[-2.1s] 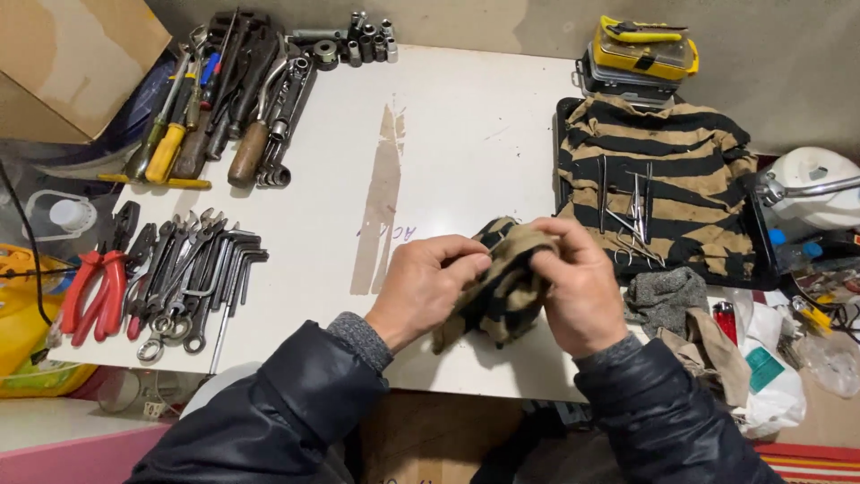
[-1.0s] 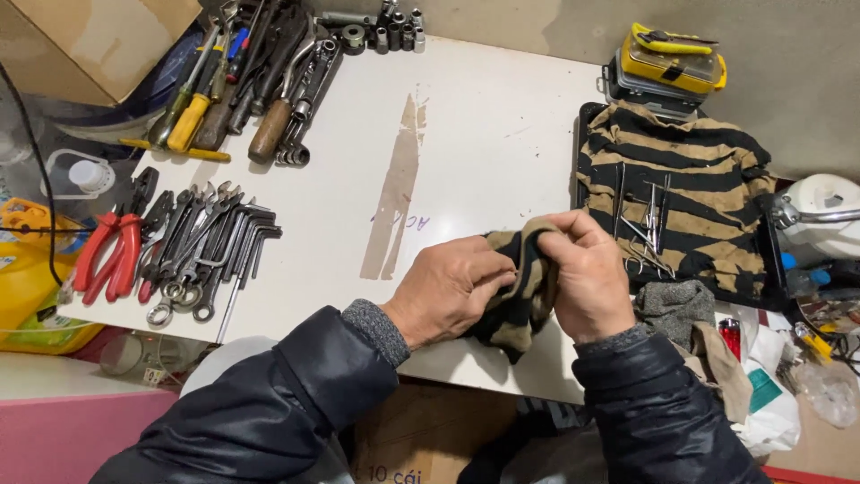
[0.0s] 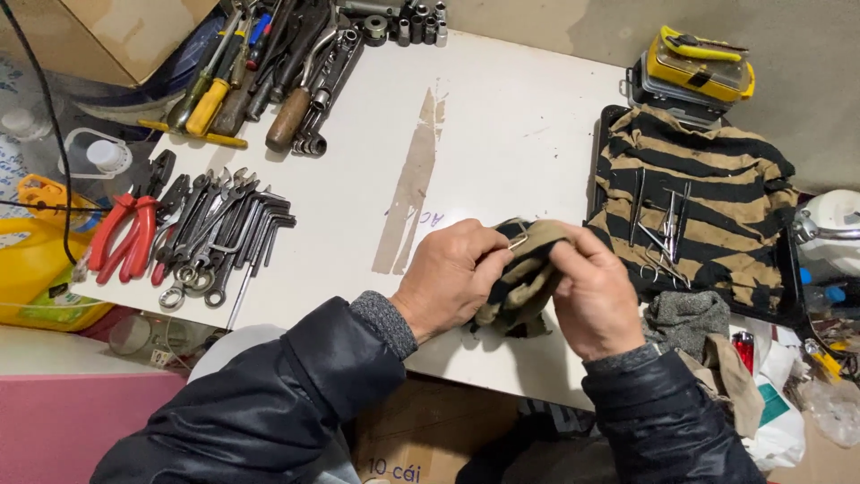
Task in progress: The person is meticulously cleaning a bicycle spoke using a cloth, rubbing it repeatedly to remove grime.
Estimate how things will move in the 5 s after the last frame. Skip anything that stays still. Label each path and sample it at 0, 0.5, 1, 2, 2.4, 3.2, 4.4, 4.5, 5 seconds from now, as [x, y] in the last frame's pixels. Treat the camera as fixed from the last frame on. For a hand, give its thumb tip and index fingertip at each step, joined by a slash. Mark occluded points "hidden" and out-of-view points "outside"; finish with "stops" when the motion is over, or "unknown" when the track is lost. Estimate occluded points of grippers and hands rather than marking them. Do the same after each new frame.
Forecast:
black and tan striped rag: [525, 276] [538, 257] [531, 295] [540, 281] [527, 276] [528, 286] [536, 289] stops
left hand: [509, 252]/[510, 246] [511, 248]/[521, 239] [516, 259]/[522, 261] [512, 254]/[517, 258] [516, 260]/[524, 262] [513, 257]/[523, 266] [524, 272]/[528, 279] [521, 271]/[524, 276] [524, 265]/[529, 281]
right hand: [542, 242]/[533, 229] [567, 216]/[560, 211] [544, 255]/[543, 221] [564, 238]/[556, 244] [543, 246]/[539, 227] [532, 258]/[526, 240] [548, 255]/[543, 238] [535, 262]/[530, 248] [542, 260]/[538, 244]

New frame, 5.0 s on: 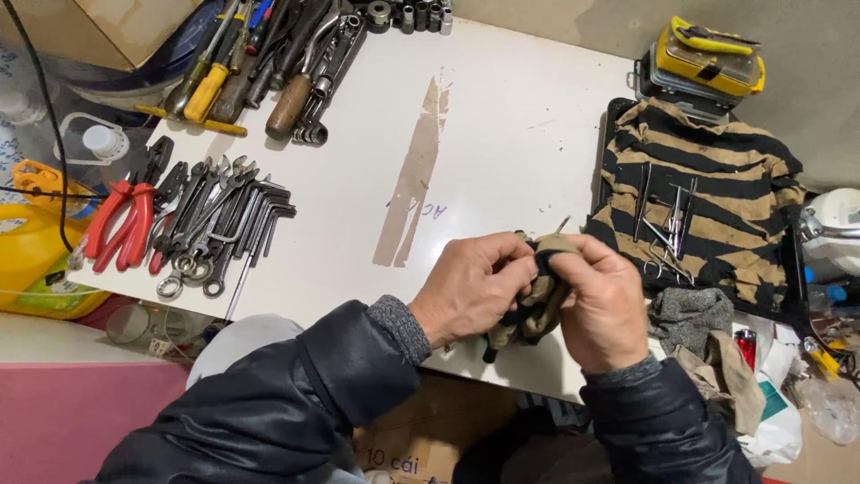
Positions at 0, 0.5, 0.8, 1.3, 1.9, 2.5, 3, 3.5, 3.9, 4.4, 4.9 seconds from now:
black and tan striped rag: [540, 292] [540, 292] [564, 246] [551, 276] [558, 274] [563, 279] [556, 300] [559, 271] [548, 259] [539, 265] [557, 258]
thin L-shaped metal hex key: hidden hidden [554, 244] [551, 252] [546, 246] [559, 257] [552, 263] [545, 269] [517, 222] [497, 191] [494, 205]
left hand: [532, 261]/[536, 277] [531, 259]/[532, 272] [534, 264]/[536, 279] [537, 262]/[545, 271] [523, 256]/[532, 261] [532, 262]/[548, 270] [536, 274]/[549, 273] [536, 270]/[549, 279] [504, 238]/[513, 241] [483, 207]/[496, 215] [481, 218]/[492, 232]
right hand: [550, 256]/[546, 240] [549, 256]/[545, 241] [585, 233]/[592, 209] [580, 245]/[583, 220] [583, 242]/[594, 216] [596, 246]/[604, 213] [564, 250]/[566, 221] [572, 261]/[571, 237] [581, 244]/[581, 209] [608, 284]/[584, 243] [621, 255]/[605, 234]

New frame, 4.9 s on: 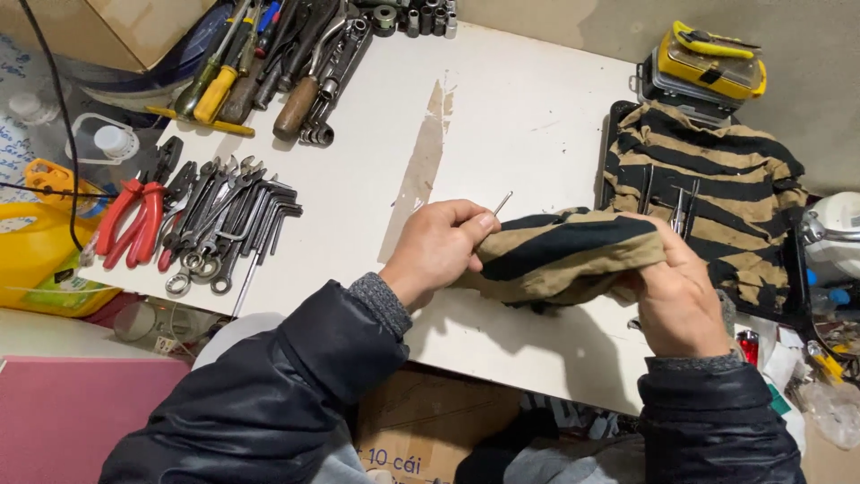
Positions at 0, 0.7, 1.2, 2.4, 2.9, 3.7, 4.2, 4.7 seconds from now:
black and tan striped rag: [564, 257] [544, 255] [564, 264] [521, 263] [567, 236] [553, 263] [570, 296] [557, 297]
thin L-shaped metal hex key: [503, 204] hidden hidden [526, 210] [512, 204] [528, 221] [538, 232] [552, 255]
left hand: [490, 217]/[501, 231] [520, 251]/[536, 252] [532, 263]/[546, 269] [512, 227]/[517, 223] [501, 222]/[512, 223] [540, 257]/[549, 268] [524, 246]/[536, 255] [537, 262]/[549, 269]
right hand: [628, 255]/[612, 234] [557, 254]/[551, 225] [585, 284]/[563, 248] [520, 327]/[542, 253] [611, 228]/[599, 219] [567, 254]/[561, 218] [621, 227]/[604, 218] [578, 244]/[562, 238]

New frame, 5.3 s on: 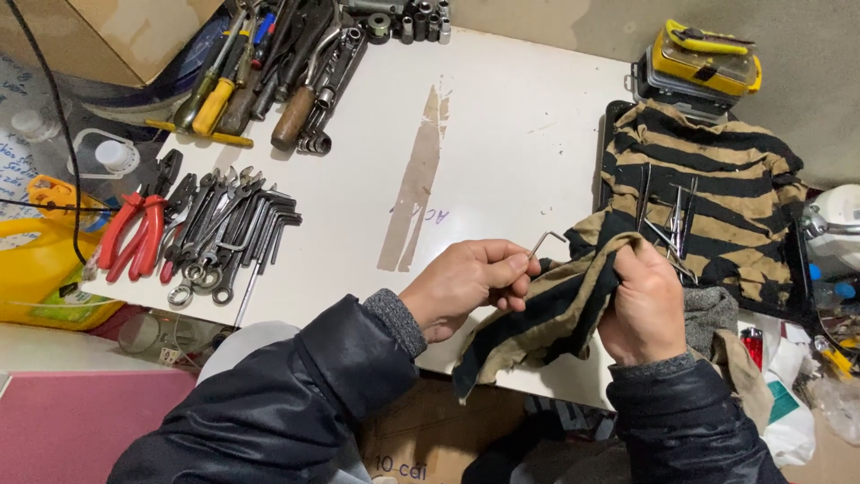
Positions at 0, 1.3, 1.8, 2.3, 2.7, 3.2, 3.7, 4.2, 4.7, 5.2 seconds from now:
black and tan striped rag: [567, 298] [547, 307] [546, 309] [543, 306] [543, 296] [546, 302] [557, 294] [540, 308] [552, 295] [536, 307]
thin L-shaped metal hex key: [539, 245] [539, 258] [514, 235] [535, 253] [557, 259] [549, 270] [545, 265] hidden hidden hidden
left hand: [525, 258]/[540, 270] [532, 272]/[540, 282] [508, 252]/[516, 262] [528, 264]/[536, 275] [538, 260]/[549, 256] [538, 266]/[544, 269] [529, 265]/[533, 267] [534, 276]/[544, 274] [536, 283]/[539, 286] [533, 276]/[538, 272]
right hand: [611, 231]/[597, 231] [573, 267]/[556, 244] [592, 261]/[576, 240] [561, 271]/[537, 260] [577, 261]/[557, 250] [564, 274]/[556, 262] [584, 258]/[577, 242] [562, 266]/[546, 265] [572, 254]/[561, 239] [559, 272]/[543, 259]

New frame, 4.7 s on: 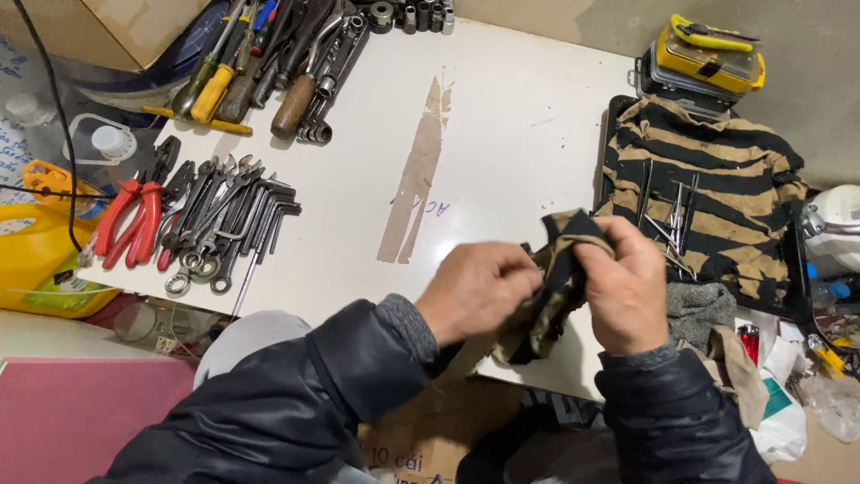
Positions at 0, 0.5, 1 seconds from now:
black and tan striped rag: [554, 286] [538, 298] [539, 293]
right hand: [575, 246]/[564, 231] [562, 263]/[545, 250] [564, 261]/[556, 217]

